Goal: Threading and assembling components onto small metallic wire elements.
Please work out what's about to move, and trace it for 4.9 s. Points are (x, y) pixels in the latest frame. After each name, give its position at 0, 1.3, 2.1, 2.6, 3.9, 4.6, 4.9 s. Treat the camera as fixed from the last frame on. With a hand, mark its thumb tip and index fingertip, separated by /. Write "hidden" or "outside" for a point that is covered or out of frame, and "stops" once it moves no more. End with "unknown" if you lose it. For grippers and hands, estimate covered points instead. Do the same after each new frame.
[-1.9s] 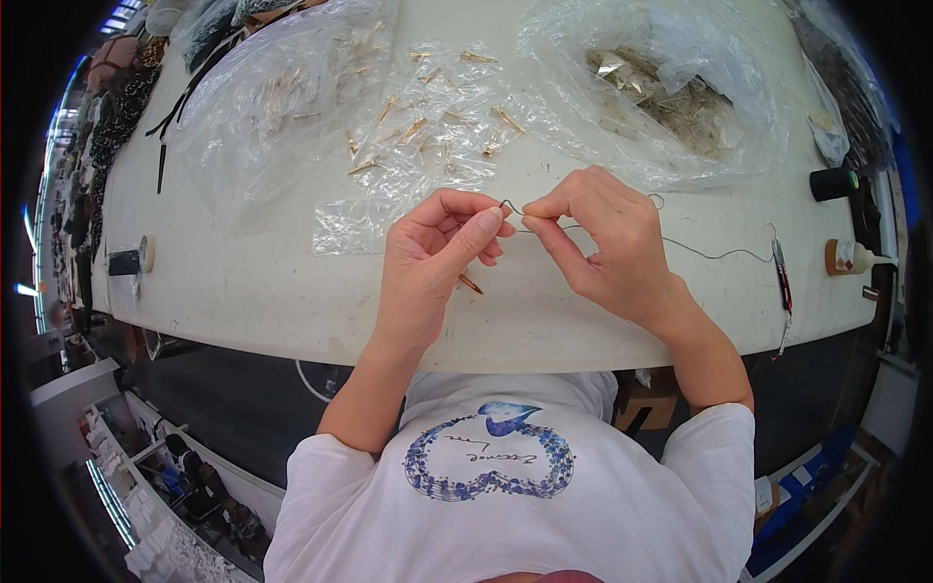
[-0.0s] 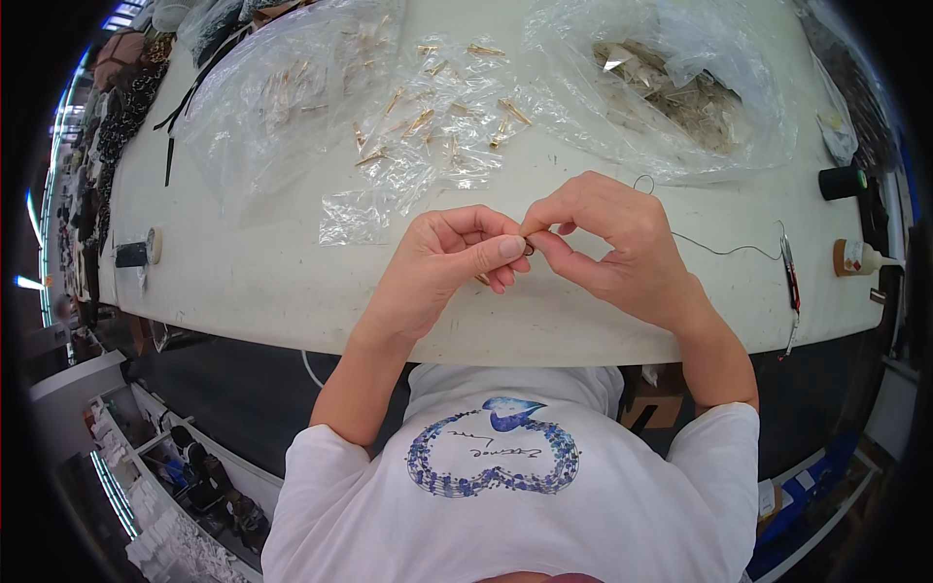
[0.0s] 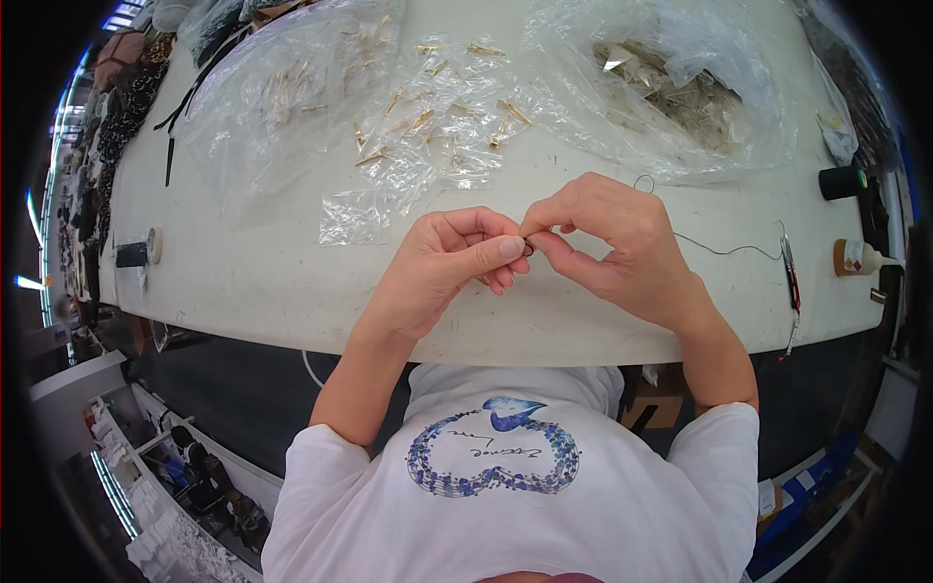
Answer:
black thread: (692, 243) (686, 235) (690, 238) (684, 234) stops
left hand: (513, 241)/(522, 239) (507, 228)/(512, 220) (501, 225)/(506, 218) (504, 218)/(508, 211) (515, 227)/(520, 217) (505, 213)/(524, 211) (511, 224)/(527, 220)
right hand: (546, 235)/(538, 226) (535, 232)/(543, 226) (538, 226)/(538, 218) (540, 219)/(542, 209) (548, 224)/(552, 210) (529, 230)/(525, 198) (538, 221)/(540, 207)

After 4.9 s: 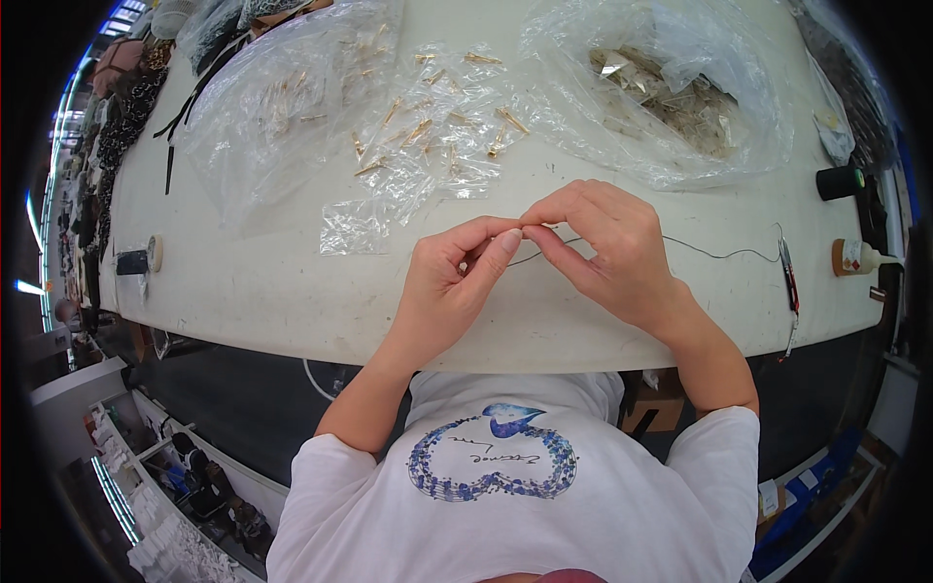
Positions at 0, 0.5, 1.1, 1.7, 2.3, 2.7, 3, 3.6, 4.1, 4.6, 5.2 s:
black thread: (679, 242) (679, 242) (681, 242) (687, 244) (692, 248) (623, 234) (601, 226) (602, 240) (669, 245) (674, 245) (662, 242)
left hand: (511, 237)/(527, 233) (506, 239)/(521, 230) (508, 243)/(524, 230) (509, 243)/(524, 245) (511, 244)/(525, 259) (427, 183)/(461, 179) (394, 177)/(425, 174) (422, 181)/(452, 192) (499, 237)/(530, 249) (513, 240)/(521, 246) (520, 254)/(525, 264)
right hand: (539, 234)/(540, 220) (543, 236)/(534, 219) (550, 229)/(549, 220) (546, 234)/(544, 219) (572, 214)/(568, 205) (511, 263)/(489, 229) (535, 270)/(510, 261) (530, 294)/(501, 285) (527, 260)/(509, 220) (540, 241)/(531, 227) (543, 249)/(546, 246)

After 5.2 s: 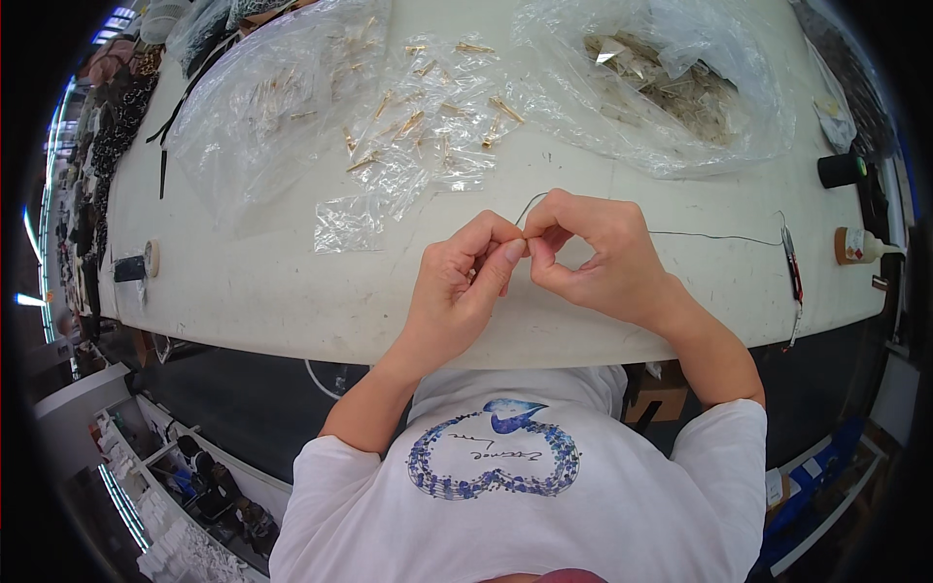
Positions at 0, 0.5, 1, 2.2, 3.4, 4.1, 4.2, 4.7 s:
black thread: (663, 233) (667, 235) (660, 232) (617, 220) (628, 218) (622, 220) (622, 219) (584, 216)
red-and-black thread snips: (792, 265) (792, 265) (792, 265) (827, 248) (608, 278) (600, 295) (597, 295) (638, 239)
left hand: (517, 248)/(522, 258) (509, 246)/(517, 246) (515, 245)/(528, 247) (506, 250)/(512, 252) (557, 275)/(568, 277) (558, 275)/(571, 256) (557, 277)/(566, 263) (544, 263)/(553, 256)
right hand: (540, 242)/(544, 239) (541, 237)/(535, 221) (536, 241)/(539, 227) (822, 252)/(823, 239) (583, 281)/(585, 262) (576, 287)/(586, 269) (576, 288)/(585, 270) (602, 242)/(608, 235)

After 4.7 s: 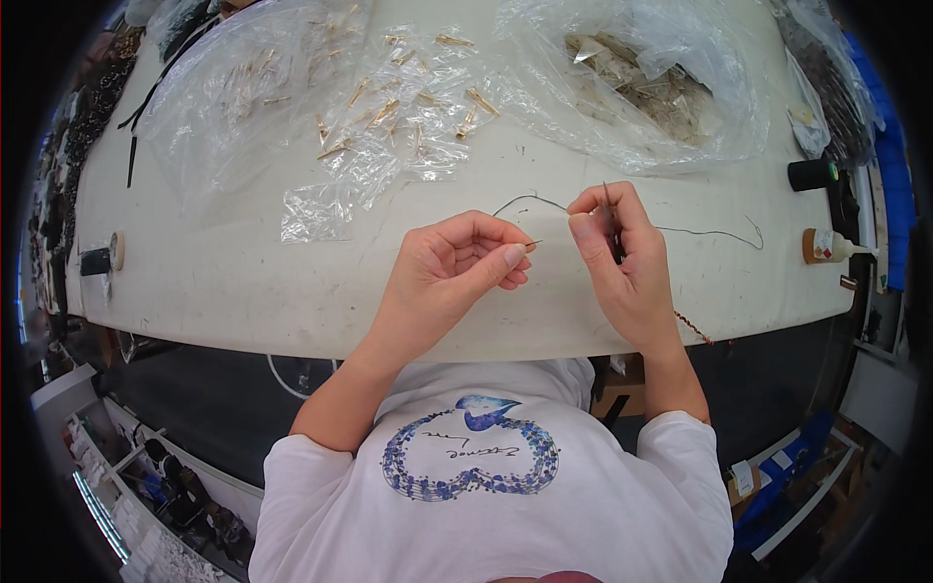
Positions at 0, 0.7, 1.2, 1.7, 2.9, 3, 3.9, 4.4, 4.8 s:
black thread: (557, 206) (598, 212) (597, 206) (594, 209) (373, 257) (376, 256) (489, 220) (628, 238) (699, 220)
gold metal clip: (442, 267) (442, 267) (442, 267) (442, 267) (442, 267) (442, 267) (442, 267) (438, 260) (450, 225)
red-and-black thread snips: (612, 229) (543, 258) (596, 227) (774, 260) stops
left hand: (516, 251)/(524, 246) (515, 253)/(528, 240) (508, 248)/(516, 237) (441, 221)/(449, 210) (179, 254)/(184, 250) (168, 258)/(173, 253) (206, 233)/(212, 228) (424, 270)/(433, 242) (425, 228)/(443, 223)
right hand: (575, 232)/(580, 226) (551, 251)/(534, 282) (618, 222)/(589, 250) (705, 203)/(720, 161) (617, 247)/(600, 245) (676, 245)/(660, 246) (851, 240)/(849, 229) unknown

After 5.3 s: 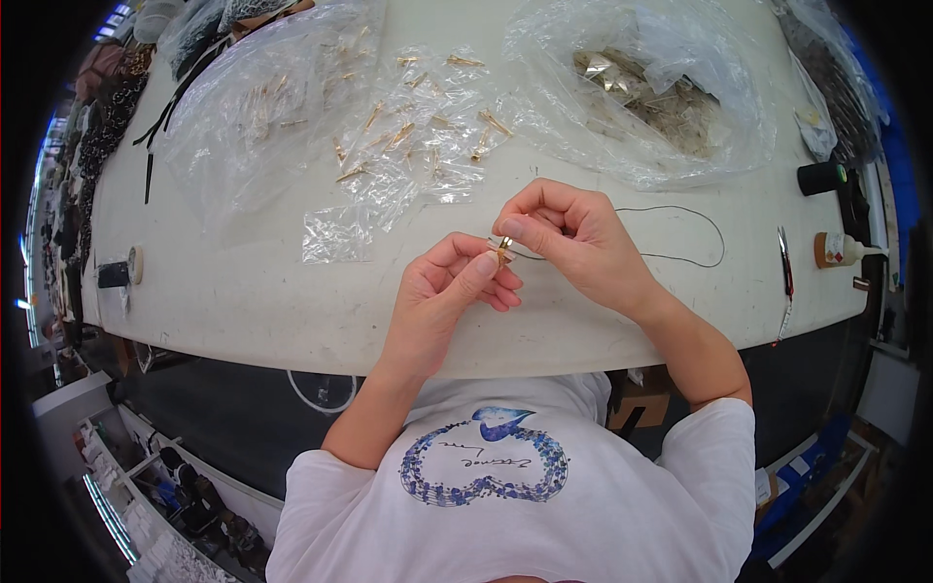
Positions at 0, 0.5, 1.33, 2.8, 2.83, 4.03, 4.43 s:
black thread: (719, 233) (744, 238) (659, 265) (713, 239) stops
gold metal clip: (501, 251) (484, 255) (494, 250) (463, 230) (466, 231) (459, 240) (489, 239)
left hand: (487, 257)/(503, 259) (474, 262)/(483, 260) (466, 274)/(469, 271) (445, 245)/(475, 239) (447, 246)/(476, 241) (438, 250)/(461, 249) (462, 259)/(471, 255)
right hand: (510, 224)/(507, 228) (497, 241)/(493, 237) (612, 55)/(610, 59) (512, 227)/(502, 224) (511, 227)/(502, 225) (522, 222)/(506, 222) (505, 227)/(500, 236)

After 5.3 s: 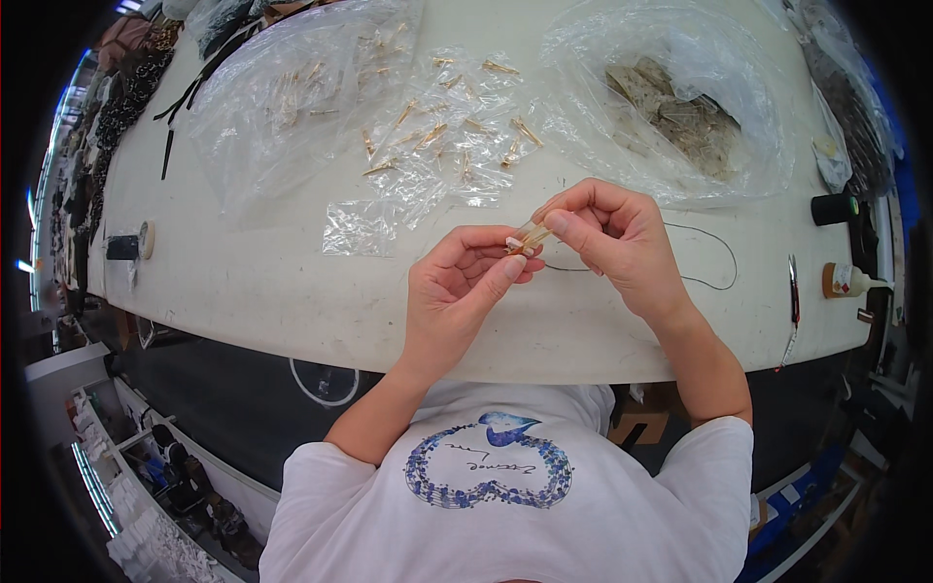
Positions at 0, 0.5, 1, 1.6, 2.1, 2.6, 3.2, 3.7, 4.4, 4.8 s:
black thread: (732, 255) (728, 256) (728, 257) (727, 258) (723, 258) (721, 263) (712, 258) (705, 275) (696, 273) (621, 254)
gold metal clip: (529, 239) (530, 240) (528, 243) (484, 239) (475, 245) (484, 248) (503, 251) (478, 245) (478, 224) (448, 209)
translucent leaf-shaped piece: (532, 233) (529, 231) (529, 234) (497, 213) (485, 219) (494, 221) (511, 243) (483, 229) (489, 216) (457, 198)
left hand: (518, 265)/(517, 235) (516, 262)/(510, 234) (509, 256)/(502, 235) (462, 249)/(467, 237) (450, 260)/(454, 242) (460, 254)/(465, 244) (488, 265)/(481, 245) (476, 260)/(470, 238) (461, 233)/(456, 216) (430, 222)/(437, 202)
right hand: (552, 220)/(543, 220) (550, 218)/(537, 217) (547, 221)/(539, 222) (574, 210)/(535, 202) (523, 256)/(506, 242) (518, 260)/(504, 249) (519, 269)/(503, 223) (494, 251)/(482, 245) (518, 182)/(516, 176) (723, 123)/(694, 100)

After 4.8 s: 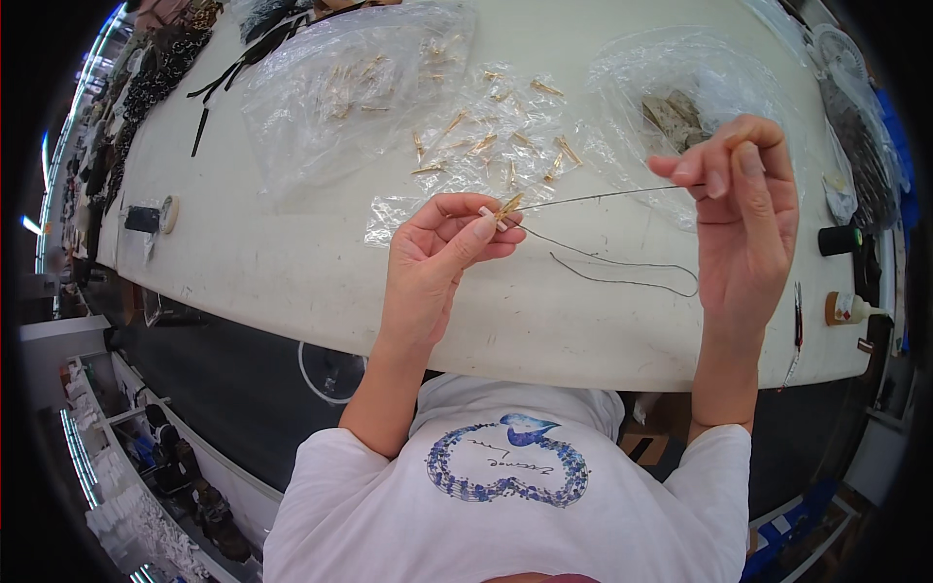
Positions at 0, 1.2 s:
gold metal clip: (504, 211) (409, 171)
translucent leaf-shaped piece: (513, 203) (411, 151)
left hand: (487, 221)/(493, 204) (394, 191)/(400, 175)

